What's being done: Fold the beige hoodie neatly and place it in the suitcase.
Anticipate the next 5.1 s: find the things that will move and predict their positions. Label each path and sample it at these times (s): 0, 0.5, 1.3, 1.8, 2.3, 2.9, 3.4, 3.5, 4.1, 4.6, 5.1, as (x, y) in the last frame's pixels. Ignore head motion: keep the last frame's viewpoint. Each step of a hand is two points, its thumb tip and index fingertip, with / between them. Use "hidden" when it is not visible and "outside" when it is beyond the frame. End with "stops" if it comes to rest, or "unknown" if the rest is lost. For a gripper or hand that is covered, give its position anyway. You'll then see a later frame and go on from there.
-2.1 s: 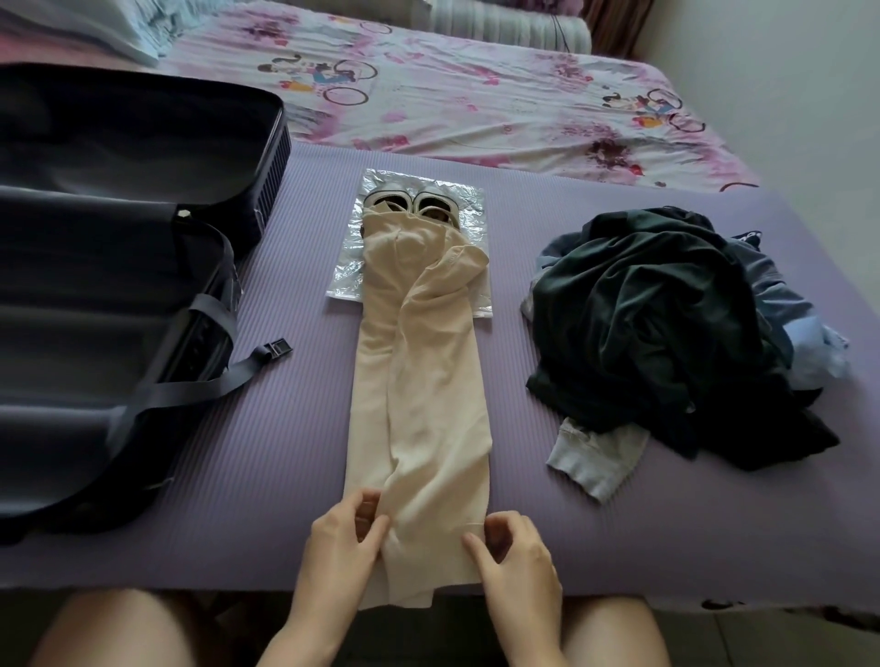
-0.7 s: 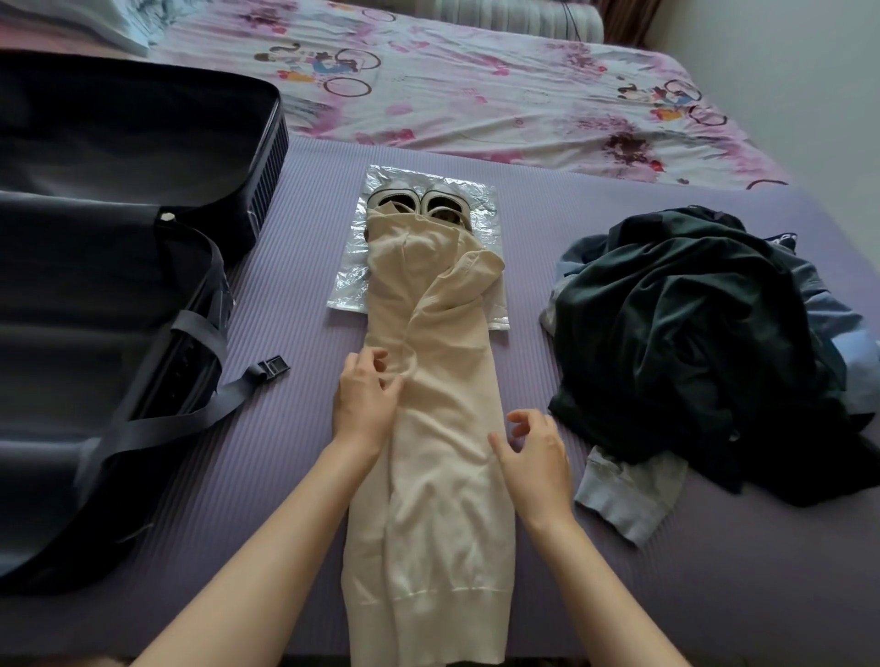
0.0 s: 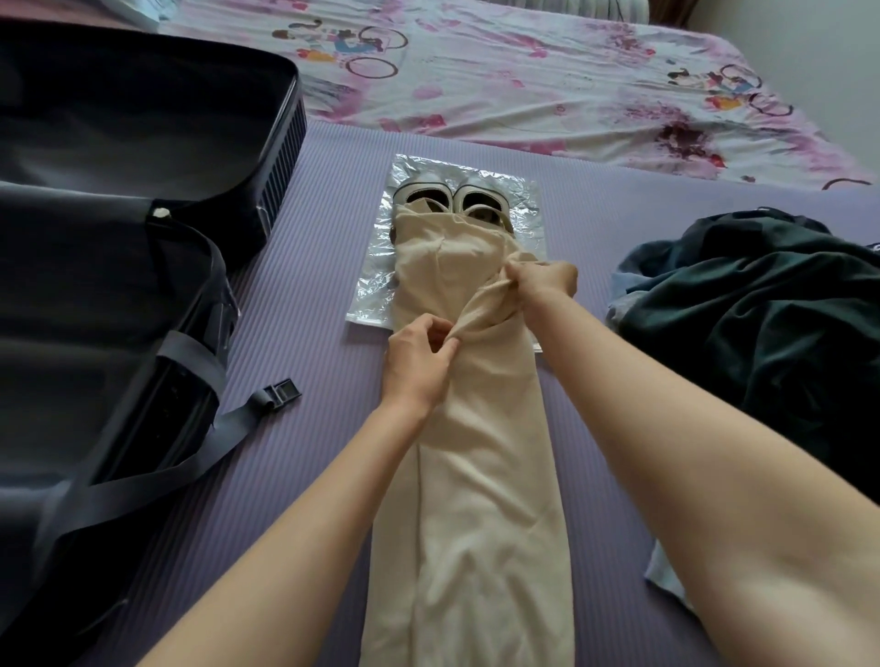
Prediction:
beige hoodie: (472, 426) (471, 426) (460, 441) (469, 476) (469, 521) (470, 479) (466, 447) (465, 445) (466, 502) (465, 496) (473, 539)
left hand: (454, 335)/(451, 330) (438, 341)/(436, 330) (390, 469)/(372, 434) (399, 638)/(388, 635) outside (387, 581)/(364, 539) (387, 574)/(367, 548) (384, 579)/(364, 551) outside/(408, 649) outside/(387, 658) (385, 617)/(389, 572)
right hand: (509, 257)/(517, 268) (449, 239)/(449, 238) (422, 467)/(426, 390) (531, 665)/(556, 663) outside (577, 618)/(572, 591) (546, 577)/(563, 561) (551, 581)/(566, 565) outside/(544, 621) outside/(552, 660) (594, 568)/(585, 599)

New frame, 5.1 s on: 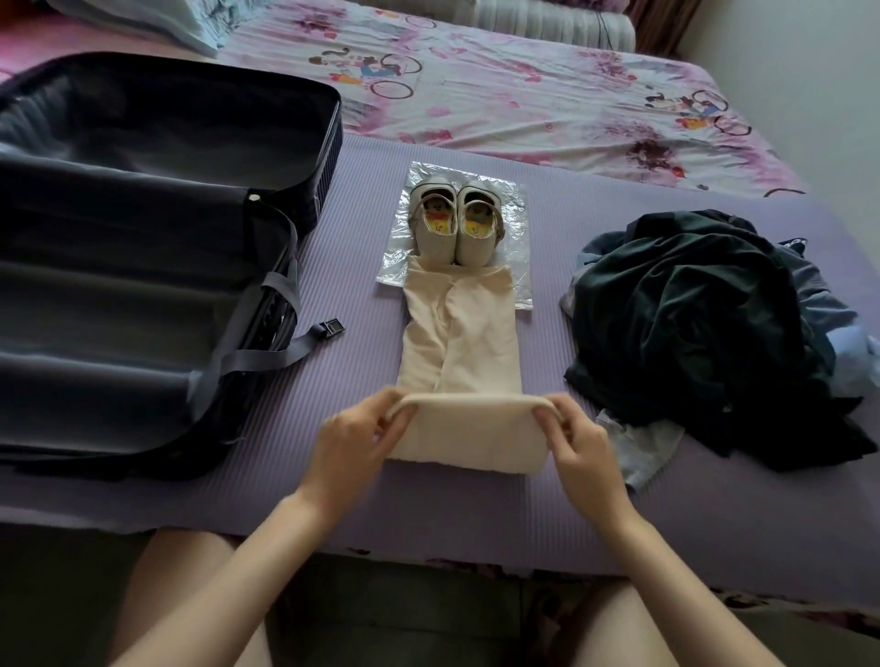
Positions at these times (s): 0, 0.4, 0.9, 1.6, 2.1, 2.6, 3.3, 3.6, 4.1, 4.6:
beige hoodie: (463, 382) (461, 364) (464, 365) (462, 367) (462, 362) (474, 399) (462, 375) (465, 373) (458, 379) (403, 392)
left hand: (415, 405)/(414, 401) (417, 379)/(398, 369) (422, 379)/(395, 369) (415, 406)/(384, 354) (412, 428)/(410, 417) (424, 386)/(423, 387) (411, 345)/(395, 325) (423, 348)/(403, 316) (420, 379)/(405, 346) (374, 369)/(383, 331)
right hand: (536, 405)/(529, 422) (514, 393)/(532, 374) (519, 397)/(533, 383) (506, 434)/(524, 388) (518, 435)/(508, 427) (563, 405)/(546, 414) (515, 363)/(519, 351) (521, 352)/(535, 340) (493, 404)/(509, 365) (464, 413)/(466, 370)

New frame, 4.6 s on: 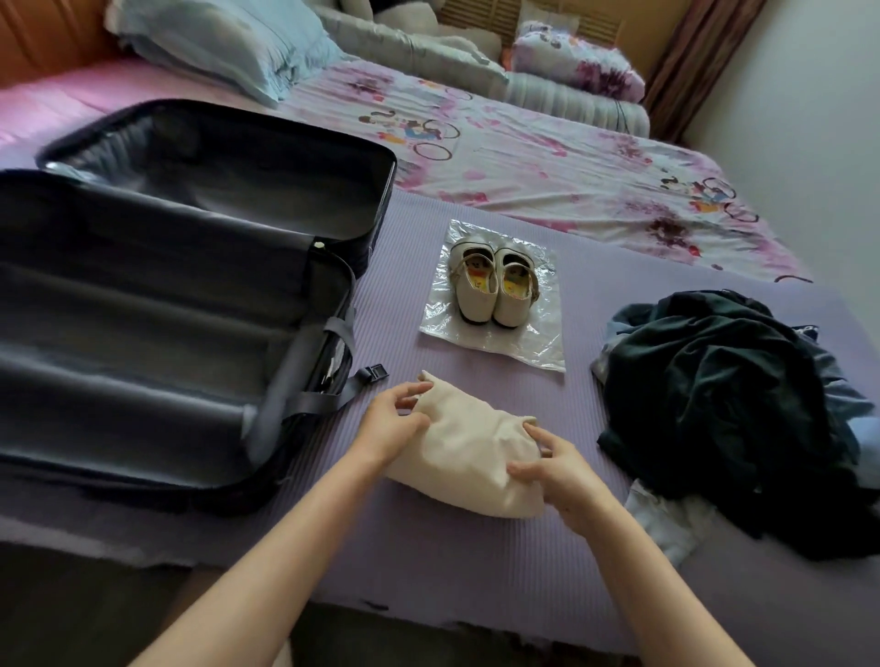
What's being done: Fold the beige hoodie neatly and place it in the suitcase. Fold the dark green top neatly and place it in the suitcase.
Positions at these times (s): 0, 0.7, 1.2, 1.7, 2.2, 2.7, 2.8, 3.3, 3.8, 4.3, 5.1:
beige hoodie: (465, 448) (106, 282) (76, 276) (62, 279) (148, 276) stops
dark green top: (722, 406) (722, 406) (722, 406) (722, 406) (722, 406) (722, 406) (719, 408) (703, 427) (595, 447) (628, 459) (590, 452)
left hand: (427, 421)/(437, 384) (16, 253)/(29, 217) outside (57, 235)/(83, 234) (388, 332)/(405, 331) (582, 398)/(592, 401) (592, 406)/(602, 410) (635, 414)/(621, 422) (490, 420)/(491, 422) (556, 397)/(550, 414) (495, 428)/(506, 419)
right hand: (510, 472)/(510, 428) (125, 295)/(156, 248) (77, 295)/(123, 261) (134, 276)/(194, 246) (462, 363)/(463, 345) (703, 420)/(735, 398) (705, 426)/(720, 414) (600, 489)/(598, 489) (673, 426)/(672, 416) (541, 480)/(535, 477) (567, 402)/(555, 386)

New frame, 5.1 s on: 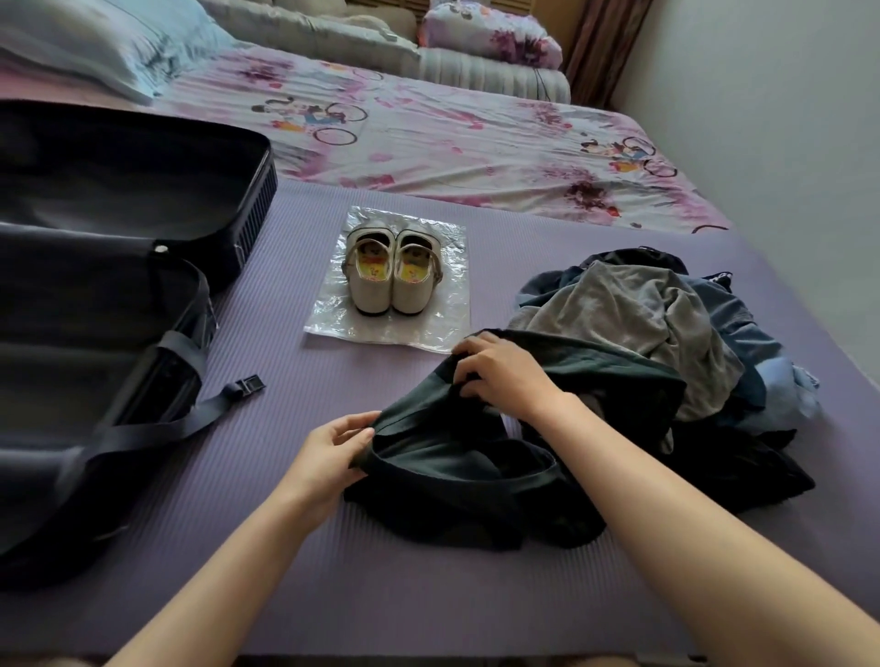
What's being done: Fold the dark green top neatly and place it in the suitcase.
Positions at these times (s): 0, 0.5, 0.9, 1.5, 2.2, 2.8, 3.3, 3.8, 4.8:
dark green top: (488, 440) (465, 445) (471, 438) (467, 453) (404, 454) (397, 426) (391, 401) (369, 423) (371, 423)
left hand: (373, 431)/(386, 418) (343, 379)/(334, 377) (454, 505)/(444, 501) (406, 478)/(401, 469) (252, 443)/(252, 451) (241, 353)/(246, 353) (383, 426)/(383, 403) (304, 485)/(300, 477) (191, 539)/(242, 452)
right hand: (460, 388)/(448, 373) (429, 294)/(437, 289) (500, 470)/(508, 462) (428, 522)/(423, 519) (440, 351)/(445, 316) (485, 263)/(486, 267) (447, 388)/(446, 378) (395, 566)/(392, 544) (500, 481)/(493, 474)

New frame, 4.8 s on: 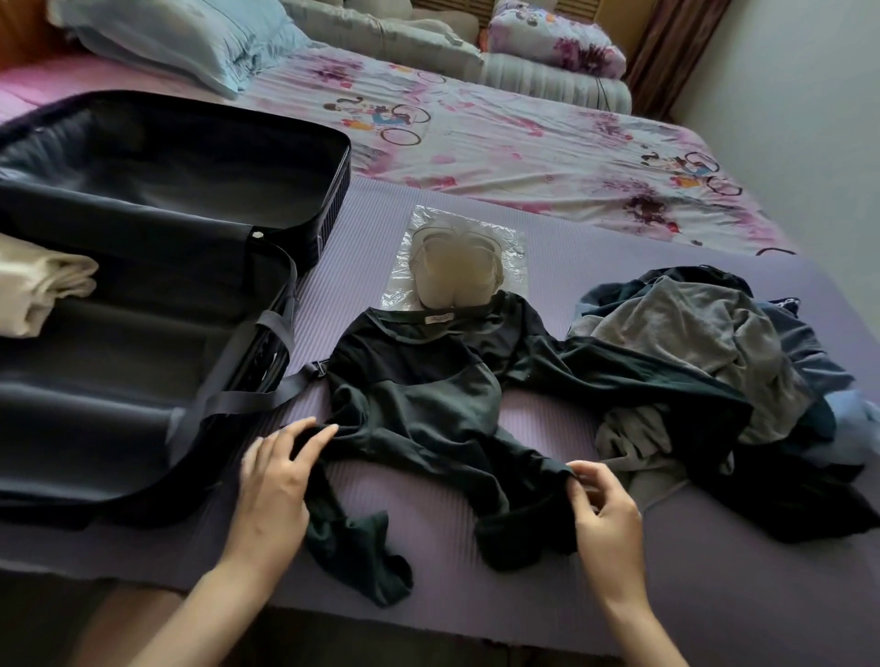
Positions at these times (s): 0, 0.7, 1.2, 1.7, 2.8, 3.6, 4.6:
dark green top: (440, 413) (439, 428) (471, 453) (465, 458) (459, 453) (464, 426) (450, 404)
left hand: (276, 500)/(325, 427) (476, 497)/(447, 476) (344, 474)/(345, 450) (366, 502)/(375, 479) (401, 387)/(380, 350) (341, 296)/(343, 289) (411, 512)/(401, 460)
right hand: (563, 481)/(559, 473) (547, 518)/(540, 514) (650, 507)/(645, 504) (589, 530)/(595, 513) (536, 368)/(537, 347) (536, 293)/(543, 289) (458, 529)/(468, 499)

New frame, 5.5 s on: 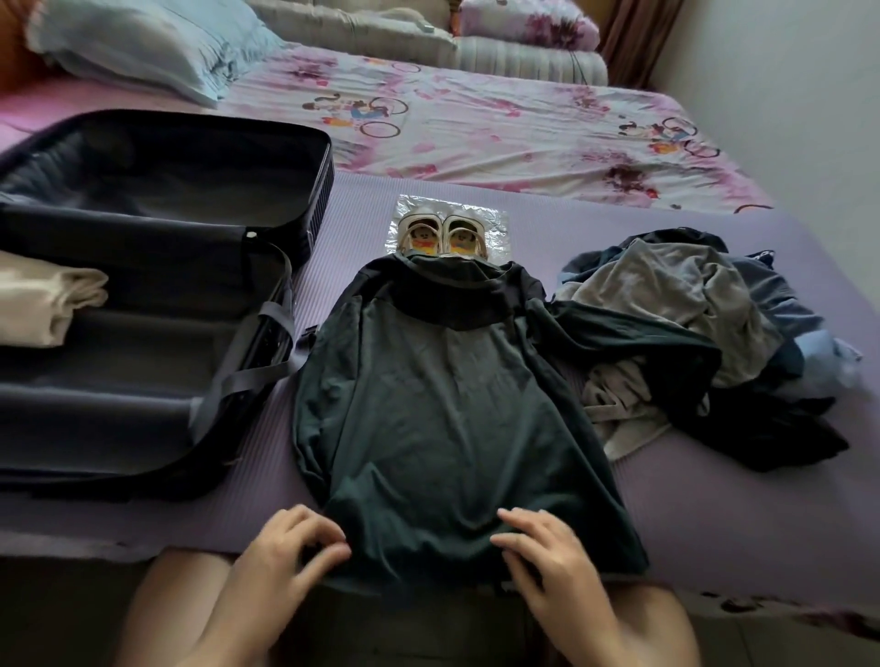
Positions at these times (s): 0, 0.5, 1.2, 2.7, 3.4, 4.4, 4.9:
dark green top: (454, 413) (457, 418) (444, 419) (448, 429) (452, 427) (459, 429) (460, 433)
left hand: (354, 555)/(344, 545) (322, 475)/(304, 467) (304, 519)/(282, 465) (366, 535)/(339, 481) (429, 439)/(414, 397) (440, 397)/(424, 358) (436, 375)/(418, 338)
right hand: (504, 548)/(492, 544) (361, 636)/(375, 558) (391, 608)/(382, 568) (619, 525)/(634, 535) (575, 379)/(580, 380) (564, 383)/(576, 369) (514, 330)/(532, 310)

